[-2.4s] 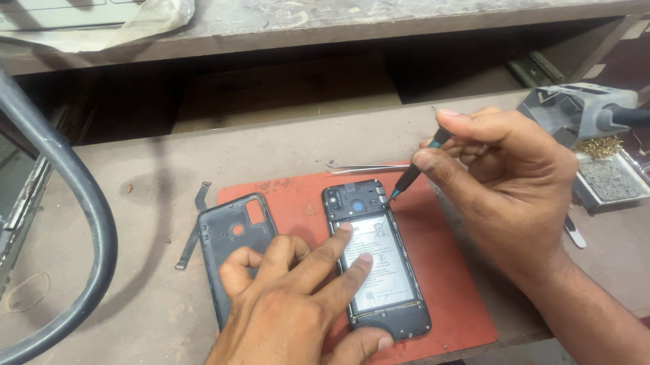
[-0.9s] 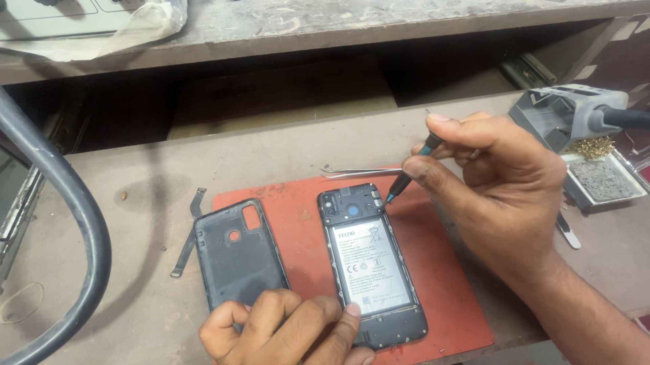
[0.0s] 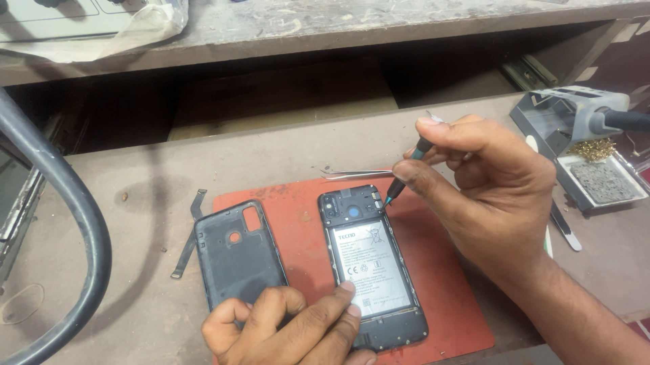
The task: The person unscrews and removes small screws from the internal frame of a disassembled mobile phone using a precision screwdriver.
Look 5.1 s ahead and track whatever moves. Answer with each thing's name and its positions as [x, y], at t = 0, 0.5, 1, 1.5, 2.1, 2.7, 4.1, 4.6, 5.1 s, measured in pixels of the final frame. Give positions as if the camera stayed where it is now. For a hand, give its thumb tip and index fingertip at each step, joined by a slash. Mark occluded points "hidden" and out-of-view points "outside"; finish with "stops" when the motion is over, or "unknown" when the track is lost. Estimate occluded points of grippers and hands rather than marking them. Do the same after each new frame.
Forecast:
right hand: [409, 170]/[421, 125] [424, 170]/[433, 127] [420, 170]/[427, 132] [416, 172]/[426, 127] [415, 169]/[423, 135] [410, 170]/[420, 131] [413, 158]/[415, 124] stops

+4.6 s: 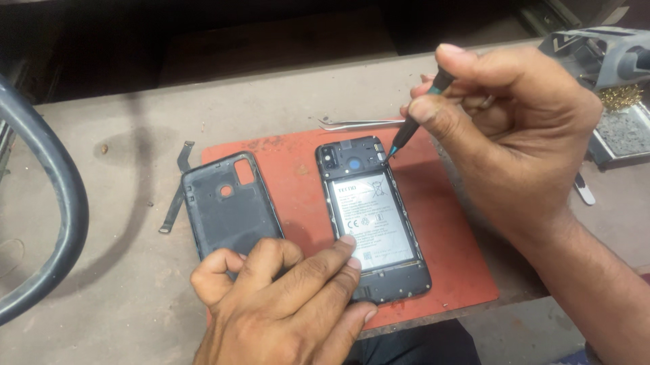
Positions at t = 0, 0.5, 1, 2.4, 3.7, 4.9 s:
black and teal precision screwdriver: [416, 117] [414, 116] [420, 113] [420, 116] [409, 72] [405, 76]
right hand: [428, 99]/[441, 59] [428, 101]/[438, 65] [438, 100]/[447, 53] [425, 100]/[439, 54] [407, 86]/outside [396, 92]/[417, 4]

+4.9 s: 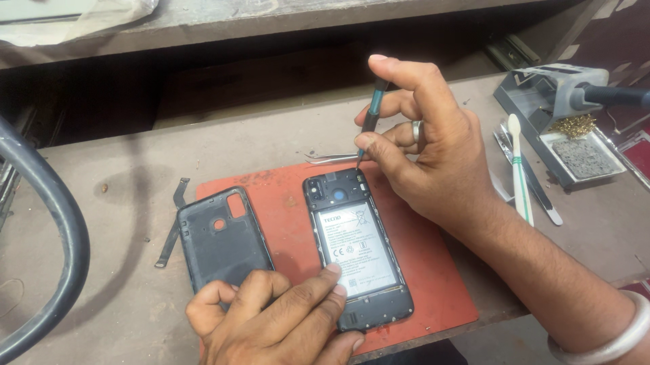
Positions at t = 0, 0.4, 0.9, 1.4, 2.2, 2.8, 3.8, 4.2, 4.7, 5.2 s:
right hand: [365, 130]/[375, 61] [368, 119]/[378, 66] [370, 113]/[373, 64] [374, 112]/[371, 66] [375, 109]/[381, 68] [388, 117]/[384, 78] [392, 106]/[395, 72] [384, 106]/[386, 67] stops

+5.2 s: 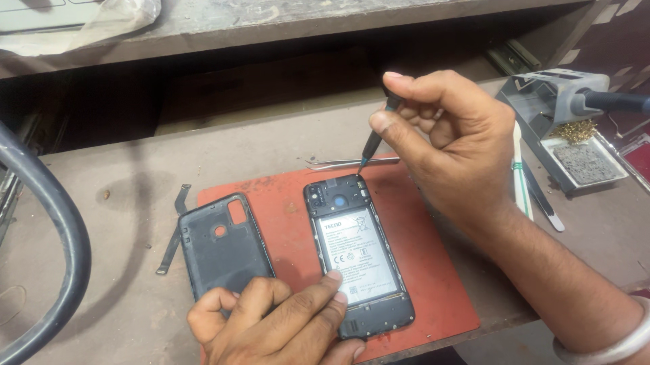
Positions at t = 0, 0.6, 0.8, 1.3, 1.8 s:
right hand: [382, 113]/[384, 79] [398, 119]/[397, 88] [384, 108]/[390, 77] [383, 114]/[387, 74] [388, 126]/[387, 83]

